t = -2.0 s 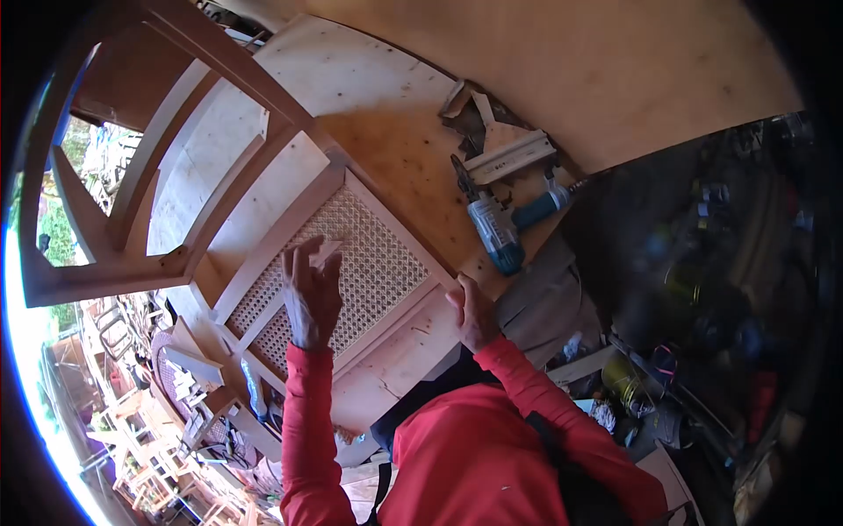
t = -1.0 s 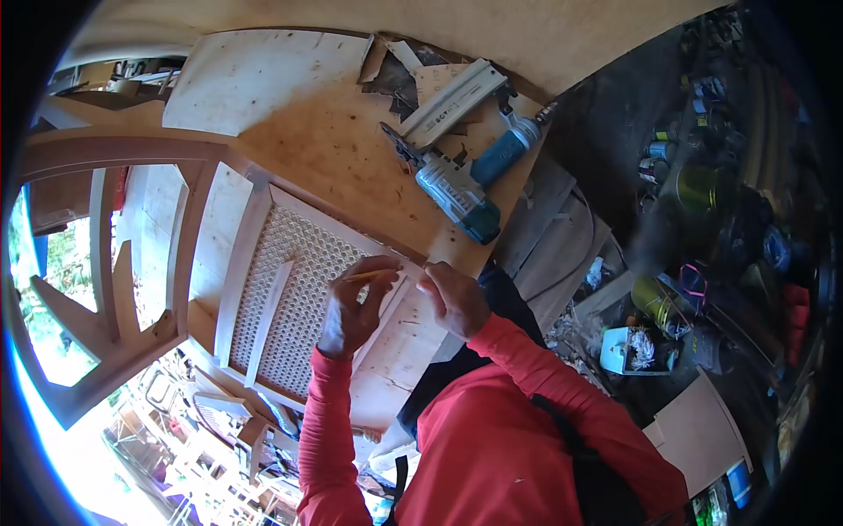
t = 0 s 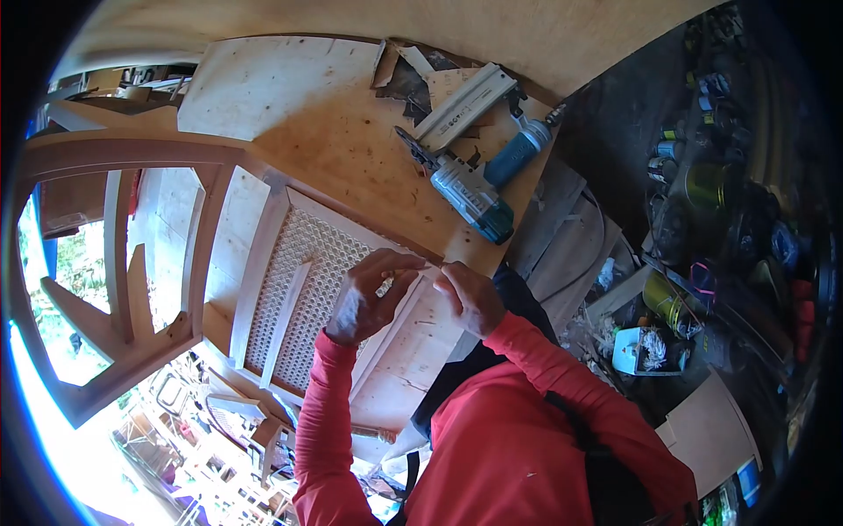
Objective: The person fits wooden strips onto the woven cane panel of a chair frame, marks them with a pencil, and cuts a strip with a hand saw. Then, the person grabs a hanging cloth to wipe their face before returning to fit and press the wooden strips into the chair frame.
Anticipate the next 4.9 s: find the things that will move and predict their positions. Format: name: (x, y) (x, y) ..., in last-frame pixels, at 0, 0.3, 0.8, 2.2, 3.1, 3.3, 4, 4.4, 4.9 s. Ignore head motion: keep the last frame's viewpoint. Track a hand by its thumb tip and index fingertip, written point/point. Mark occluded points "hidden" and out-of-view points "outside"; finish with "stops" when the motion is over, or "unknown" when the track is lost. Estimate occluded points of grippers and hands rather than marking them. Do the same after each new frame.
yellow pencil: (402, 271) (405, 265) (406, 264) hidden hidden (372, 437) hidden hidden (339, 415)
wooden strip with dark mitred tip: (286, 323) (286, 323) (286, 323) (286, 323) (362, 299) (355, 309) (355, 389) (353, 378) (368, 364)
plain thin wooden strip: (394, 330) (393, 331) (391, 331) (336, 361) stops
left hand: (413, 276)/(419, 261) (416, 269)/(421, 259) (416, 267)/(419, 260) (302, 387)/(282, 385) (349, 414)/(336, 410) (369, 433)/(348, 436) (316, 470)/(310, 458) (331, 430)/(314, 428) (356, 416)/(336, 415)
right hand: (440, 285)/(443, 274) (439, 285)/(445, 280) (439, 284)/(445, 281) (346, 340)/(323, 342) (327, 351)/(318, 347) (332, 315)/(322, 312) (391, 435)/(394, 440) (406, 365)/(412, 365) (347, 421)/(335, 415)

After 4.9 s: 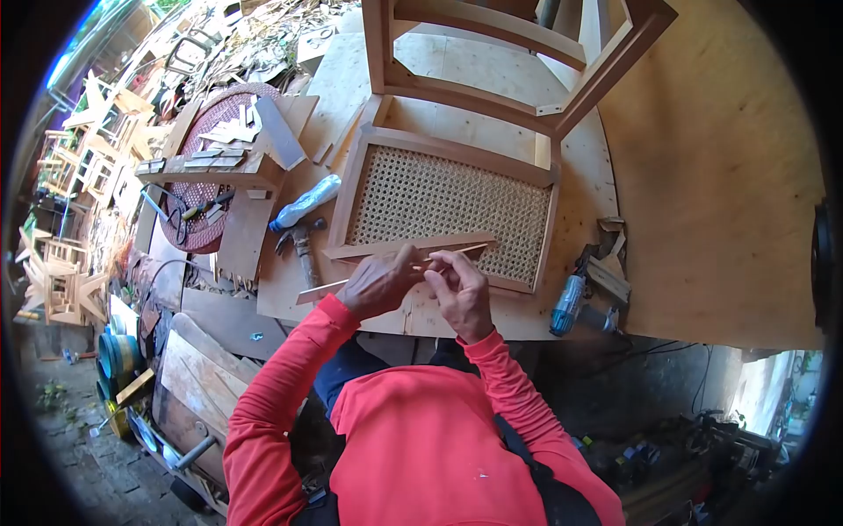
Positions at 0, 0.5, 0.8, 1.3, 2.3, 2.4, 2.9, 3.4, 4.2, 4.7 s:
yellow pencil: (424, 264) (497, 266) (545, 256) (458, 234) (439, 246) stops
wooden strip with dark mitred tip: (391, 272) (356, 278) (353, 252) (363, 249) (362, 251) (354, 251) stops
left hand: (418, 280)/(414, 261) (386, 273)/(387, 264) (370, 254)/(384, 240) (380, 252)/(392, 241) (388, 254)/(393, 243) (386, 255)/(389, 241) (326, 263)/(327, 246) (328, 261)/(329, 252) (393, 259)/(400, 244) (393, 256)/(404, 245)
right hand: (431, 275)/(436, 261) (522, 253)/(515, 252) (539, 253)/(531, 241) (456, 243)/(459, 226) (438, 251)/(436, 235) stops

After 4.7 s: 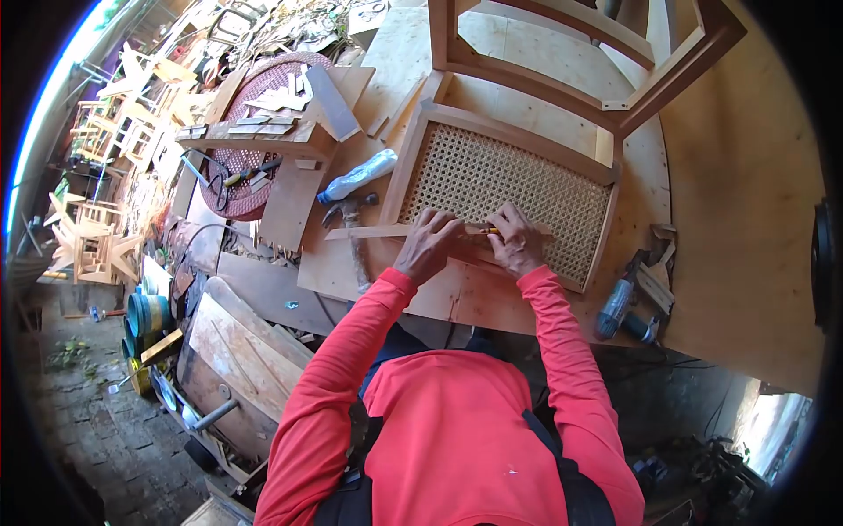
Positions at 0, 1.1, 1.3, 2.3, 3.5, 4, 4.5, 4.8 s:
yellow pencil: (491, 230) (531, 235) (519, 234) (501, 254) (555, 272) (508, 254) (443, 269) (283, 226)
wooden strip with dark mitred tip: (406, 230) (420, 231) (416, 232) (415, 231) (312, 208) (374, 143) (368, 157) (368, 157)
left hand: (448, 240)/(461, 230) (450, 240)/(461, 232) (451, 239)/(462, 231) (451, 237)/(461, 231) (302, 230)/(302, 224) (378, 142)/(373, 135) (430, 285)/(437, 270) (282, 242)/(282, 239)
right hand: (491, 236)/(491, 222) (526, 231)/(526, 227) (515, 231)/(515, 229) (496, 251)/(494, 249) (554, 278)/(548, 269) (511, 264)/(504, 242) (450, 276)/(449, 267) (489, 243)/(486, 216)

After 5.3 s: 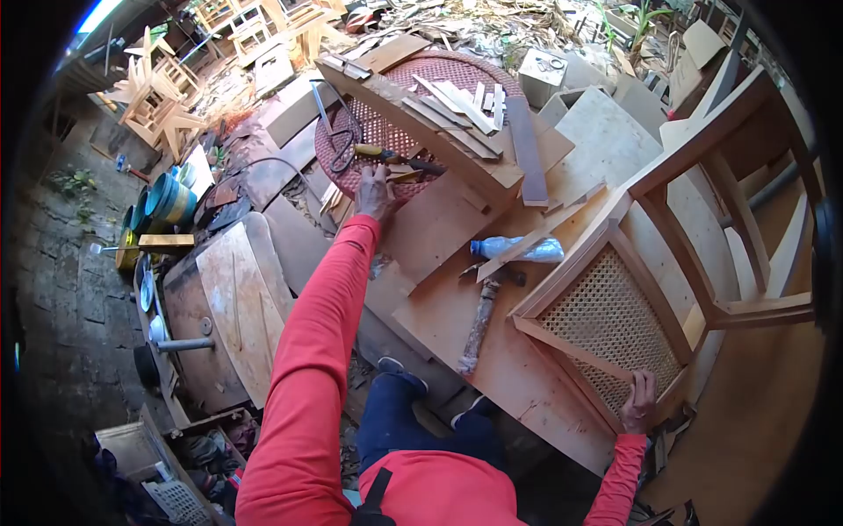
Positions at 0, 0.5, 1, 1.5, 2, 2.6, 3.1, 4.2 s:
plain thin wooden strip: (582, 355) (589, 263) (534, 146) (496, 141) (460, 149) (442, 162) (448, 164) (438, 165)
metal bow-frame hand saw: (335, 126) (335, 126) (335, 126) (333, 117) (329, 112) (251, 83) (383, 41) (450, 114)
left hand: (391, 182)/(388, 170) (391, 196)/(383, 169) (367, 175)/(367, 161) (358, 173)/(359, 163) (337, 155)/(338, 131) (232, 99)/(235, 106) (284, 42)/(299, 36) (367, 89)/(390, 83)
right hand: (633, 386)/(636, 372) (621, 357)/(628, 335) (532, 194)/(539, 176) (479, 138)/(487, 124) (461, 128)/(467, 113) (472, 149)/(476, 134) (468, 151)/(482, 135) (458, 141)/(470, 126)

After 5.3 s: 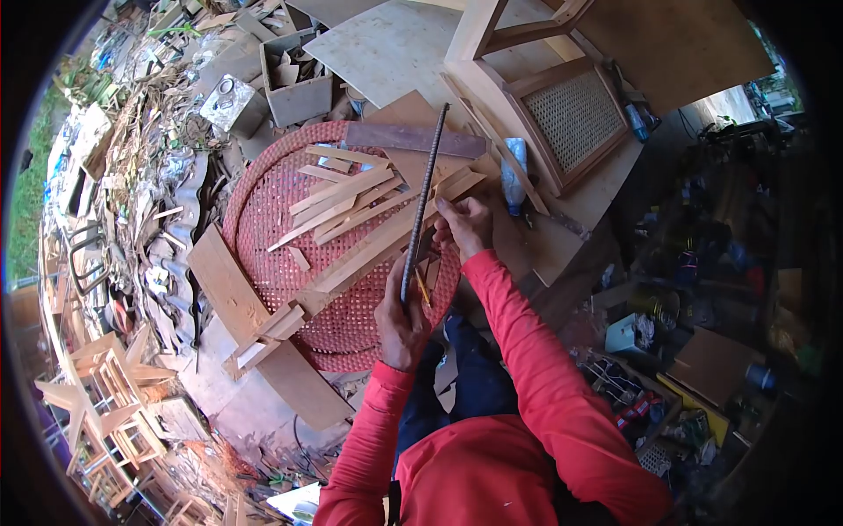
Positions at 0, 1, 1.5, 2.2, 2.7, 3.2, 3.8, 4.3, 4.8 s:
metal bow-frame hand saw: (424, 204) (428, 205) (417, 198) (428, 206) (426, 238) (422, 249) (431, 204) (431, 207) (433, 200)
left hand: (408, 283)/(405, 258) (417, 283)/(413, 260) (405, 284)/(401, 258) (414, 285)/(408, 258) (414, 319)/(409, 297) (411, 323)/(407, 299) (418, 284)/(416, 261) (416, 298)/(411, 272) (422, 285)/(419, 262)

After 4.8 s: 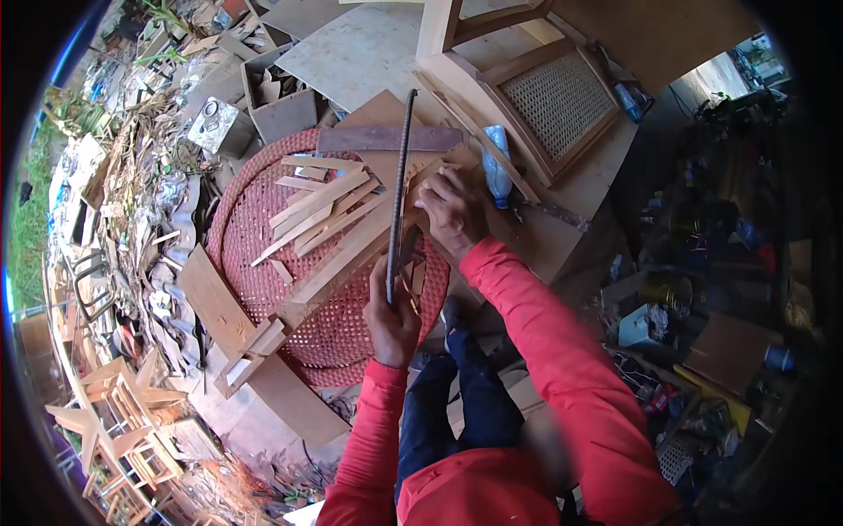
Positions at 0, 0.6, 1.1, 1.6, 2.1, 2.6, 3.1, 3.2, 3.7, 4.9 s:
metal bow-frame hand saw: (399, 197) (393, 272) (395, 240) (401, 194) (400, 180) (401, 180) (400, 195) (394, 250) (391, 274) (402, 204)
left hand: (395, 291)/(390, 266) (389, 350)/(383, 328) (389, 337)/(381, 309) (392, 296)/(385, 270) (396, 274)/(389, 247) (395, 278)/(392, 256) (394, 293)/(388, 269) (389, 337)/(382, 313) (385, 355)/(378, 330) (393, 297)/(386, 272)

